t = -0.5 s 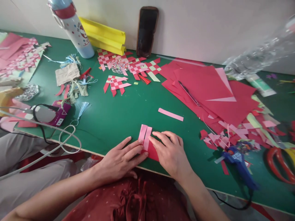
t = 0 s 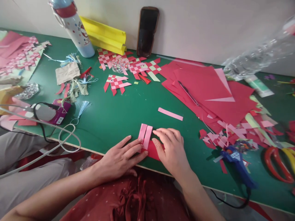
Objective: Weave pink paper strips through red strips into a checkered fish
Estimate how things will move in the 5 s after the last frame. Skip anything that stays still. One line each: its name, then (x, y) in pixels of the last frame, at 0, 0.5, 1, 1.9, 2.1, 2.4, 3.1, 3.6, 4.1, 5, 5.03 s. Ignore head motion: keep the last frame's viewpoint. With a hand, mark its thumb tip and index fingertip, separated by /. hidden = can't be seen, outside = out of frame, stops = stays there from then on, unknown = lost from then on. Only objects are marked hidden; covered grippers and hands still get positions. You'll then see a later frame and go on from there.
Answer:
left hand: (137, 175)/(148, 152) (137, 173)/(147, 152) (138, 168)/(147, 153) (137, 163)/(147, 154) (137, 161)/(145, 155) (136, 159)/(147, 152) (136, 159)/(147, 152) (137, 160)/(148, 154) (137, 159)/(148, 153) (134, 156)/(147, 152) (134, 156)/(147, 152)
right hand: (155, 138)/(152, 133) (147, 134)/(150, 129) (151, 131)/(149, 125) (163, 149)/(160, 143) (161, 149)/(161, 141) (160, 148)/(160, 145) (158, 142)/(155, 141) (156, 134)/(154, 134) (142, 135)/(136, 131) (151, 137)/(149, 123) (151, 137)/(148, 122)

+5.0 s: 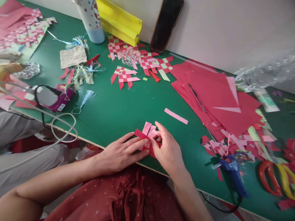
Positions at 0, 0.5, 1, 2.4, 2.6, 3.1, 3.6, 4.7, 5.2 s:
left hand: (135, 153)/(149, 151) (134, 154)/(149, 152) (136, 156)/(149, 151) (140, 160)/(144, 149) (140, 152)/(144, 146) (142, 149)/(146, 146) (139, 154)/(146, 150) (139, 146)/(140, 147) (140, 165)/(147, 151)
right hand: (154, 137)/(154, 122) (167, 133)/(168, 120) (155, 149)/(150, 143) (154, 153)/(152, 143) (154, 152)/(152, 142) stops

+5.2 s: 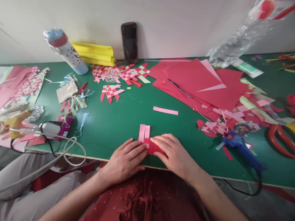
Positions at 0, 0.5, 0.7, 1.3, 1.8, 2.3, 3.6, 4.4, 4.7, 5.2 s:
red and pink woven paper piece: (147, 142) (148, 142) (148, 143) (147, 143) (150, 162) (159, 161) (153, 144) (145, 135) (145, 141) (145, 140)
left hand: (144, 167)/(148, 151) (144, 167)/(148, 151) (144, 166)/(148, 151) (146, 168)/(148, 149) (143, 173)/(150, 166) (153, 162)/(156, 154) (150, 151)/(146, 131) (135, 141)/(140, 133) (145, 165)/(146, 151) (143, 164)/(145, 151)
right hand: (155, 150)/(150, 140) (153, 160)/(147, 148) (161, 160)/(155, 149) (148, 164)/(148, 145) (164, 173)/(151, 166) (167, 160)/(158, 155) (154, 147)/(153, 146) (157, 135)/(151, 134) (156, 144)/(150, 141) (154, 158)/(149, 144)

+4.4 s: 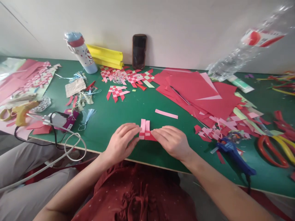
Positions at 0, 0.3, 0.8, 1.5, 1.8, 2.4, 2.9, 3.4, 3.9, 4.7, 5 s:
red and pink woven paper piece: (147, 133) (146, 139) (146, 139) (145, 139) (145, 138) (145, 138) (149, 141) stops
left hand: (138, 137)/(143, 130) (144, 161)/(146, 148) (143, 160)/(145, 148) (141, 156)/(144, 149) (140, 155)/(144, 150) (142, 161)/(145, 149) (142, 160)/(145, 150) (143, 159)/(146, 149) stops
right hand: (157, 134)/(152, 133) (156, 143)/(150, 140) (153, 156)/(150, 143) (149, 135)/(144, 135) (147, 136)/(144, 136) (147, 136)/(144, 136) (169, 118)/(166, 111) (166, 114)/(166, 114) stops

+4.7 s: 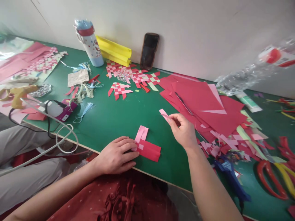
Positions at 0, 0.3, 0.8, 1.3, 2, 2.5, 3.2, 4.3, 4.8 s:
red and pink woven paper piece: (145, 147) (144, 147) (144, 148) (144, 148) (144, 147) (143, 147) (143, 146) (140, 143) (140, 145)
folded pink paper strip: (166, 117) (165, 119) (161, 120) (164, 119) (167, 120) (162, 126) (161, 123) stops
left hand: (134, 162)/(140, 154) (134, 162)/(140, 155) (135, 163)/(141, 155) (136, 166)/(141, 155) (135, 172)/(142, 152) (134, 168)/(140, 152) (133, 166)/(140, 153) stops
right hand: (168, 118)/(168, 119) (166, 119)/(166, 119) (161, 122)/(161, 122) (165, 120)/(165, 121) (165, 120)/(166, 121) (157, 126)/(160, 129) (157, 126)/(159, 115) (144, 149)/(141, 149) (148, 143)/(143, 139)

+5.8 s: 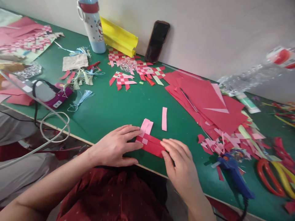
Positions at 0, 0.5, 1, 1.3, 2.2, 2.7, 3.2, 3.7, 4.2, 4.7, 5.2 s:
folded pink paper strip: (165, 119) (165, 119) (165, 119) (165, 119) (167, 115) (180, 133) stops
left hand: (137, 160)/(144, 146) (139, 143)/(144, 143) (133, 133)/(146, 142) (136, 136)/(144, 140) (136, 166)/(144, 149) (136, 165)/(145, 145) (130, 148)/(146, 129) (131, 148)/(147, 130) (139, 144)/(149, 134) (141, 145)/(145, 136) (140, 142)/(139, 143)
right hand: (164, 151)/(160, 142) (160, 156)/(156, 148) (162, 149)/(156, 140) (153, 145)/(149, 136) (170, 121)/(171, 112) (181, 152)/(186, 140) (147, 166)/(143, 160) (146, 164)/(142, 158) (155, 148)/(152, 148) (156, 149)/(153, 147) (173, 149)/(173, 137)

